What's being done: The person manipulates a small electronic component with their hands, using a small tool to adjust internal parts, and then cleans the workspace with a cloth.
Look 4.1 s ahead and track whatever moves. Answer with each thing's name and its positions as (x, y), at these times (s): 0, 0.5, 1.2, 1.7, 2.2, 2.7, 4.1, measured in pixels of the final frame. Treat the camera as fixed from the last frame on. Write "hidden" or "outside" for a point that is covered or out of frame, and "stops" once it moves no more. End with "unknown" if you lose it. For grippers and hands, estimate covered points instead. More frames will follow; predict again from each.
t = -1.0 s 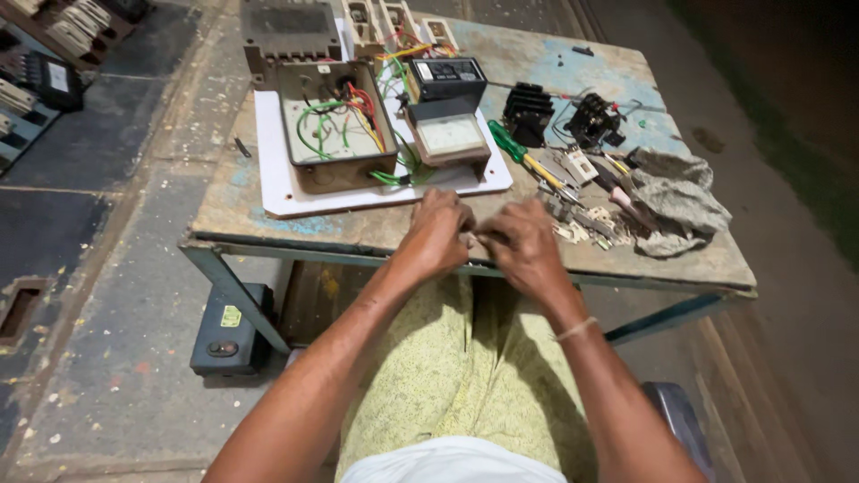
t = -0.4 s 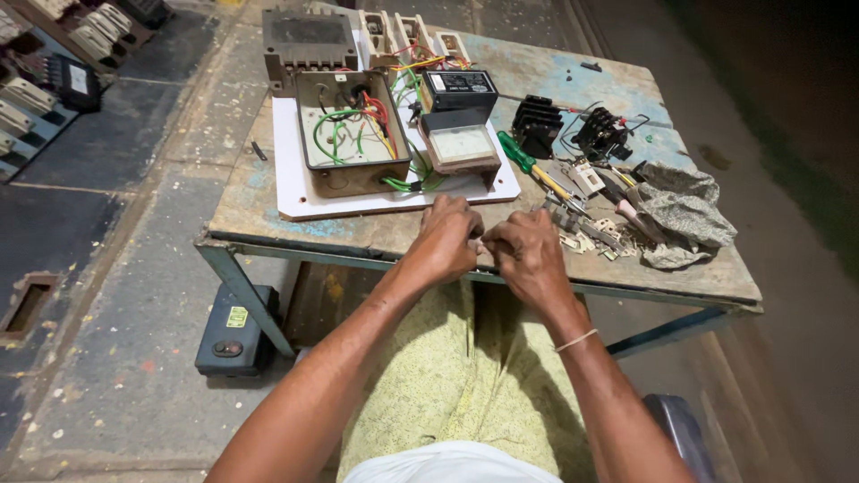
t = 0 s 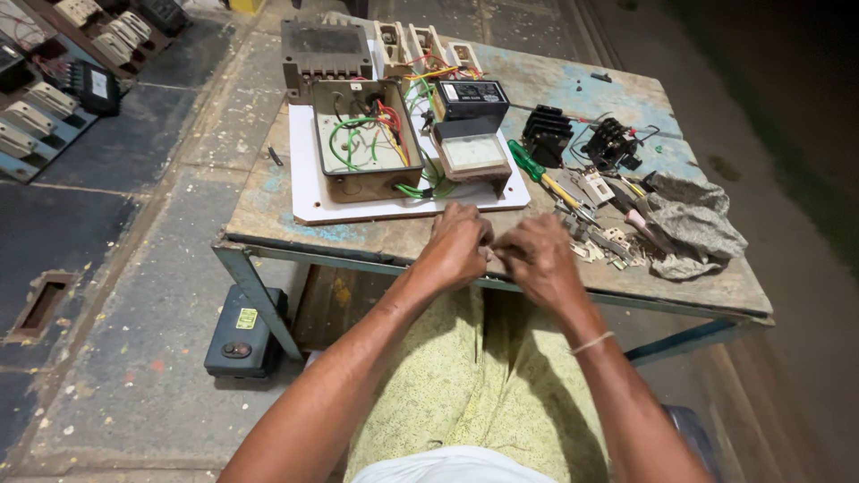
small metal component: (495, 250) (510, 252) (510, 254) (493, 254) (516, 252) (493, 253) (497, 248)

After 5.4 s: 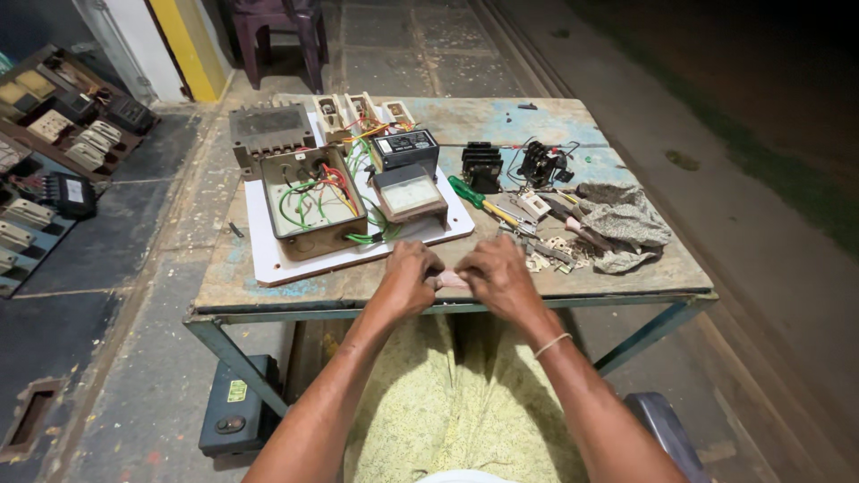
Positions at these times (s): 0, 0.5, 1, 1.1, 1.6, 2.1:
small metal component: (463, 275) (454, 274) (451, 276) (465, 277) (441, 277) (457, 279)

